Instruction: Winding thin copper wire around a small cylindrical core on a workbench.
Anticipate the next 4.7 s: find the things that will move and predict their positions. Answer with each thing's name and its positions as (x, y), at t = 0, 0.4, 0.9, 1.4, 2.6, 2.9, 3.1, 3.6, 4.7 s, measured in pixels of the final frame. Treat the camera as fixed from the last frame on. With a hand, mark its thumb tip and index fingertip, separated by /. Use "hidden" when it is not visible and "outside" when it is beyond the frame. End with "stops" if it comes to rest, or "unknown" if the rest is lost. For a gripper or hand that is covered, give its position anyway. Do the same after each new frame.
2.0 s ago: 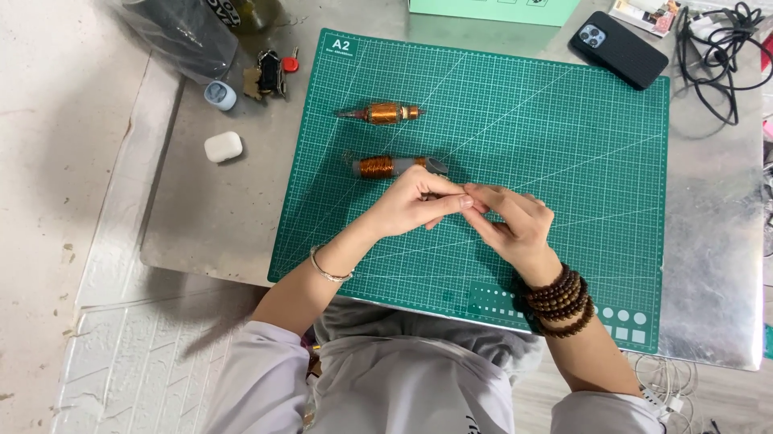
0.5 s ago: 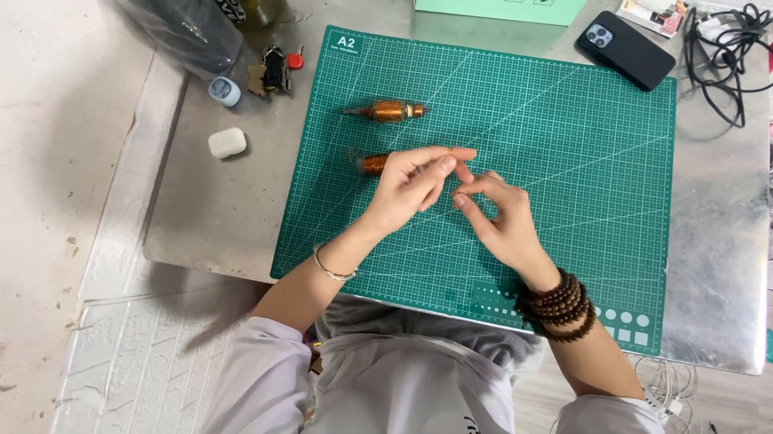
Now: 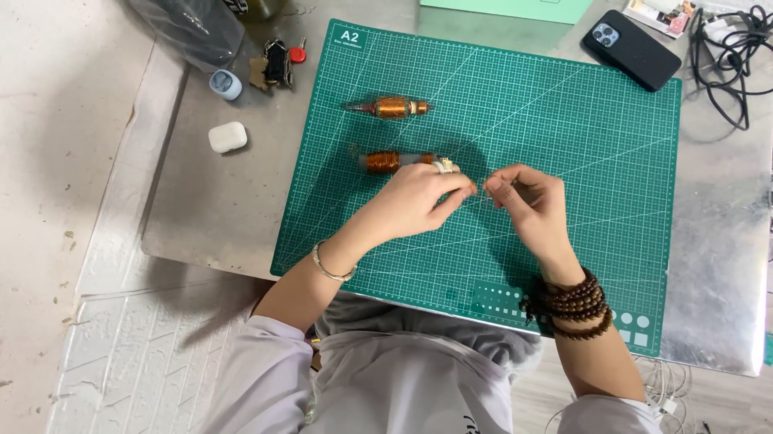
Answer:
thin copper wire: (478, 193) (468, 197) (470, 177) (477, 194) (464, 199) (467, 198) stops
left hand: (464, 190)/(470, 198) (472, 166)/(492, 155) (472, 175)/(485, 199) (467, 193)/(476, 213) (471, 171)/(491, 156) (461, 164)/(479, 148) (458, 164)/(480, 151) (458, 164)/(480, 160) (460, 164)/(481, 165)
right hand: (489, 178)/(481, 189) (468, 191)/(459, 201) (464, 199)/(461, 204) (491, 187)/(486, 194) (475, 187)/(459, 185) (475, 187)/(473, 180) (479, 185)/(477, 178) (472, 188)/(466, 191) (481, 182)/(477, 193)

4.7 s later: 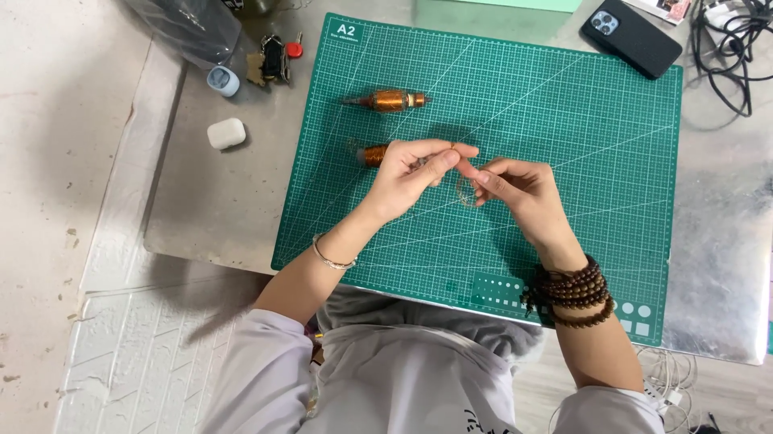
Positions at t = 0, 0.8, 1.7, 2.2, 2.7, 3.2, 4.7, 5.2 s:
thin copper wire: (466, 187) (465, 194) (465, 204) (464, 196) (458, 184) (452, 182) (462, 166) (454, 175)
left hand: (456, 155)/(477, 155) (474, 171)/(487, 177) (472, 182)/(479, 193) (469, 171)/(480, 178) (462, 159)/(477, 154) (460, 153)/(471, 144) (435, 137)/(452, 126) (435, 137)/(454, 126)
right hand: (478, 173)/(474, 184) (475, 178)/(473, 192) (470, 185)/(468, 197) (472, 183)/(467, 190) (470, 190)/(471, 160) (467, 188)/(466, 174) (511, 167)/(489, 167) (509, 173)/(483, 181)

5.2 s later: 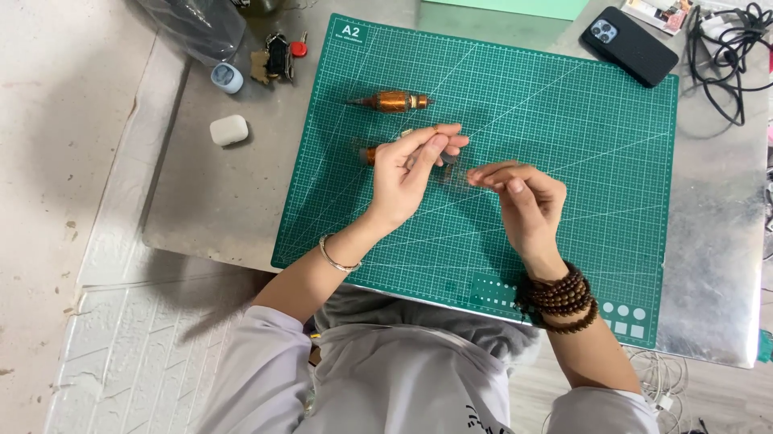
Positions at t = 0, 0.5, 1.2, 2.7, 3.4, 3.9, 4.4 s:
thin copper wire: (457, 175) (453, 183) (442, 176) (480, 103) (476, 128) (474, 143) (483, 158)
left hand: (439, 137)/(458, 126) (446, 143)/(467, 136) (423, 122)/(443, 118) (378, 53)/(412, 54) unknown
right hand: (511, 173)/(485, 181) (475, 183)/(466, 149) (488, 174)/(478, 172) (726, 121)/(695, 112) unknown

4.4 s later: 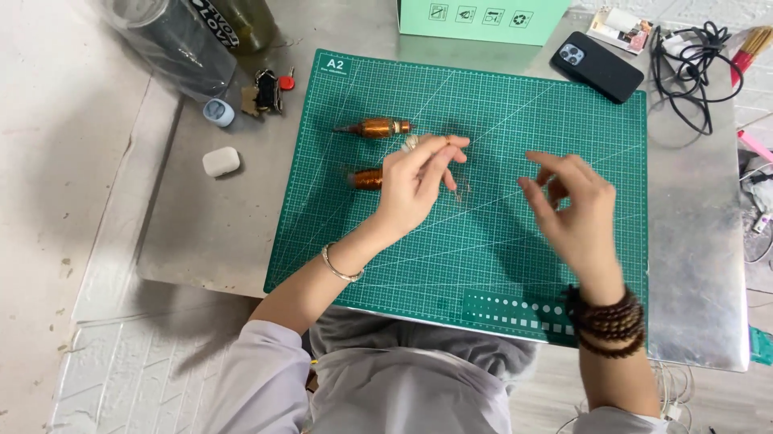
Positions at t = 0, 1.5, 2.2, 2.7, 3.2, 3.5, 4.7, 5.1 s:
thin copper wire: (460, 181) (455, 180) (465, 199) (494, 209) (526, 188) (516, 184) (465, 198) (476, 199)
left hand: (445, 150)/(464, 143) (431, 157)/(445, 147) (432, 167)/(449, 159) (349, 129)/(370, 113) (260, 101)/(275, 79) (268, 98)/(286, 82) (468, 207)/(479, 215) (468, 204)/(471, 211)
right hand: (519, 184)/(521, 161) (497, 197)/(509, 160) (539, 172)/(526, 182) (580, 222)/(575, 221) (740, 242)/(736, 244) (723, 243)/(712, 238) (465, 207)/(456, 210) (485, 195)/(476, 200)

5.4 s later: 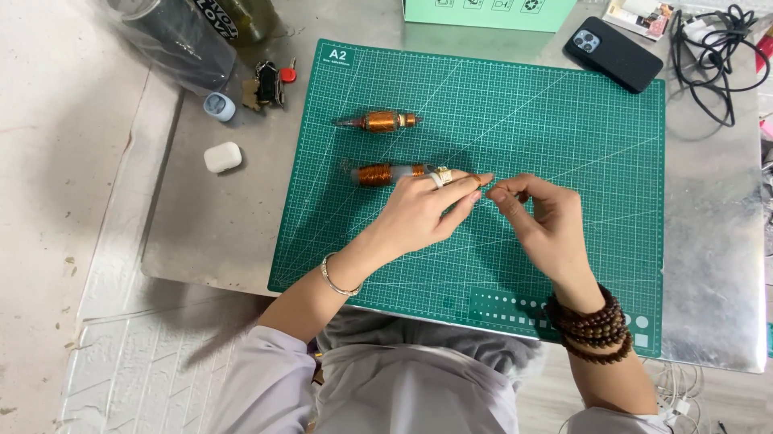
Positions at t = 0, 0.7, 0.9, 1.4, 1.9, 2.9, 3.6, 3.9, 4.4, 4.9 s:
thin copper wire: (481, 184) (477, 202) (481, 208) (482, 219) (482, 217) (465, 212) (466, 184) (472, 182) (467, 197) (470, 203)
left hand: (479, 192)/(485, 188) (483, 206)/(478, 230) (484, 212)/(483, 236) (481, 221)/(482, 243) (482, 224)/(482, 245) (470, 216)/(466, 240) (461, 195)/(469, 190) (469, 197)/(490, 178) (468, 203)/(468, 228) (470, 208)/(471, 231)
right hand: (496, 192)/(488, 200) (470, 219)/(465, 213) (467, 223)/(463, 223) (465, 225)/(473, 238) (463, 221)/(480, 227) (447, 226)/(448, 203) (484, 202)/(470, 212) (456, 215)/(441, 221) (470, 202)/(464, 211) (467, 208)/(470, 227)

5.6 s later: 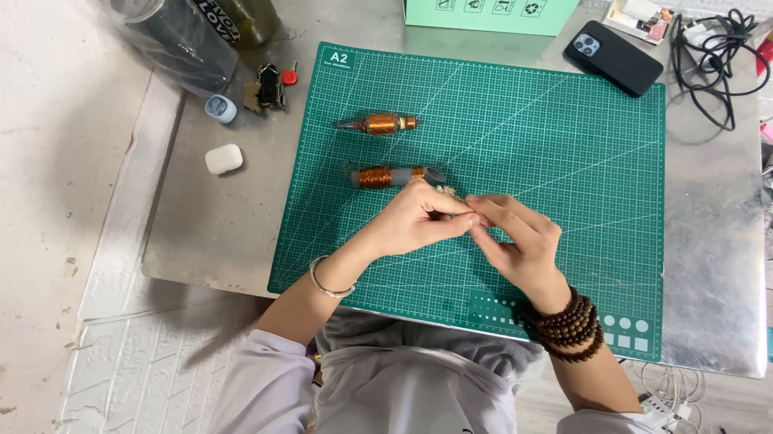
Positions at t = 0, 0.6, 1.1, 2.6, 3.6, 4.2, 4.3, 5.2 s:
thin copper wire: (473, 213) (478, 228) (474, 237) (480, 214) (489, 217) stops
left hand: (473, 223)/(485, 220) (469, 240)/(487, 235) (455, 259)/(481, 247) (474, 223)/(487, 218) (487, 231)/(496, 221) (485, 225)/(493, 214) (484, 224)/(492, 213) (487, 219)/(496, 208)
right hand: (467, 210)/(464, 201) (465, 225)/(472, 222) (466, 240)/(468, 236) (468, 224)/(484, 217) (477, 221)/(480, 216) (478, 215)/(478, 210) (478, 214)/(478, 212) (488, 210)/(477, 207)

